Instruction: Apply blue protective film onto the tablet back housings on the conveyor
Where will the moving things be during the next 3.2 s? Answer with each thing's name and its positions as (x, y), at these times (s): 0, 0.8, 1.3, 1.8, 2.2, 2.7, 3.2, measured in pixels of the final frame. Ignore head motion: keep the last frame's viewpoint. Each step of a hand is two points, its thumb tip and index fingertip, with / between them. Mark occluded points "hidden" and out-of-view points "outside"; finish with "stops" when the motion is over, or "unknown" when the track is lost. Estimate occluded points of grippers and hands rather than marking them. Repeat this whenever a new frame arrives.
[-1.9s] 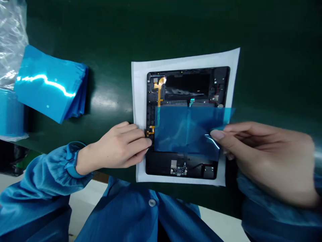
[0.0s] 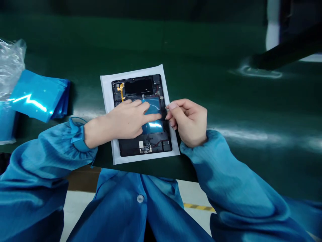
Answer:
black tablet housing on white sheet: (141, 114) (141, 114) (141, 114) (141, 114) (141, 114) (132, 118) (131, 120)
blue protective film: (152, 117) (124, 115) (124, 115) (124, 115) (124, 115) (130, 119) (129, 119)
left hand: (142, 121)/(159, 115) (117, 135)/(114, 95) (116, 138)/(114, 94) unknown
right hand: (168, 103)/(166, 109) (121, 143)/(119, 125) (124, 149)/(122, 135) (147, 145)/(144, 134) (141, 127)/(141, 113) (157, 121)/(156, 112) (155, 123)/(156, 109)

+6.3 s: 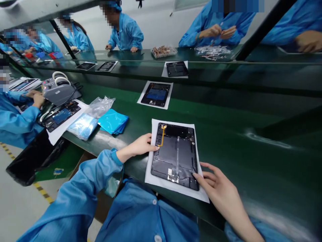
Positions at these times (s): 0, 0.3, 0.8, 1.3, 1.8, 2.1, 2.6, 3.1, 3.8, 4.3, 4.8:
blue protective film: hidden (112, 120) (112, 121) (92, 184) (70, 183) (81, 186) (92, 179) (137, 175) (185, 150) (187, 152) (188, 154)
pale blue film backing sheet: hidden hidden hidden (97, 188) (95, 175) hidden hidden hidden hidden hidden hidden
left hand: (159, 148)/(158, 140) (122, 125)/(118, 121) (108, 116)/(106, 121) (94, 177)/(91, 187) (61, 183)/(57, 194) (76, 186)/(74, 195) (83, 185)/(79, 180) (125, 171)/(135, 170) (160, 168)/(157, 165) (162, 164)/(158, 161) (162, 165)/(159, 160)
right hand: (194, 174)/(198, 165) (195, 175)/(199, 167) (192, 178)/(196, 169) (92, 189)/(93, 179) (99, 171)/(103, 168) (87, 186)/(89, 180) (99, 192)/(98, 199) unknown

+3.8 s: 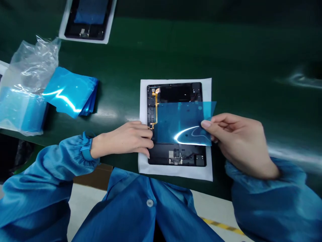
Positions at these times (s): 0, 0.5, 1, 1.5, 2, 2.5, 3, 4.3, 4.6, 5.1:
left hand: (151, 154)/(146, 148) (153, 152)/(148, 144) (153, 154)/(149, 144) (154, 155)/(149, 144) (154, 155)/(148, 145) (153, 155)/(147, 144) (153, 154)/(147, 144) (152, 153)/(149, 146) (155, 140)/(155, 130) (170, 127)/(177, 125)
right hand: (203, 120)/(204, 126) (198, 124)/(203, 126) (199, 127)/(205, 128) (198, 126)/(205, 127) (198, 127)/(205, 127) (197, 127)/(203, 127) (197, 128)/(202, 128) (194, 125)/(199, 127) (195, 125)/(198, 121) (210, 114)/(204, 112)

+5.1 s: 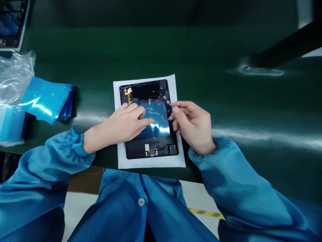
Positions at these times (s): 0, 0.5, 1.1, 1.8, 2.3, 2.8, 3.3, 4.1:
black tablet housing on white sheet: (148, 119) (148, 119) (148, 119) (148, 119) (148, 119) (143, 127) (142, 126) (128, 114)
blue protective film: (153, 119) (143, 121) (143, 121) (143, 121) (143, 121) (143, 126) (140, 125) (127, 112)
left hand: (143, 124)/(151, 120) (131, 123)/(132, 95) (127, 130)/(124, 91) (127, 128)/(126, 92) (126, 126)/(124, 90) (136, 93)/(140, 88) (128, 83)/(128, 88) (108, 67)/(114, 70)
right hand: (171, 107)/(169, 106) (147, 132)/(142, 123) (134, 148)/(130, 131) (159, 148)/(157, 133) (160, 151)/(157, 141) (168, 114)/(166, 106) (169, 114)/(169, 100) (159, 123)/(159, 122)

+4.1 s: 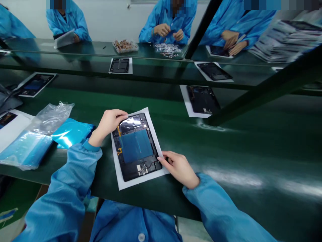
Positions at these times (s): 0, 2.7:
black tablet housing on white sheet: (136, 147) (130, 95)
black tablet housing on white sheet: (203, 99) (159, 131)
blue protective film: (136, 145) (130, 96)
left hand: (126, 116)/(128, 118) (130, 130)/(136, 135)

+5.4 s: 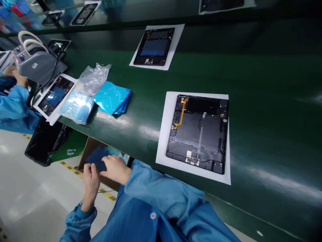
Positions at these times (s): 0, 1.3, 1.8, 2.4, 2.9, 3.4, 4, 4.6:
blue protective film: (97, 159) (155, 163) (221, 130) (210, 126) (209, 130) (209, 132) (208, 132) (204, 131)
left hand: (93, 164)/(92, 170) (145, 156)/(155, 164) (168, 132)/(160, 134) (171, 147)/(161, 150) (176, 130)/(173, 134) stops

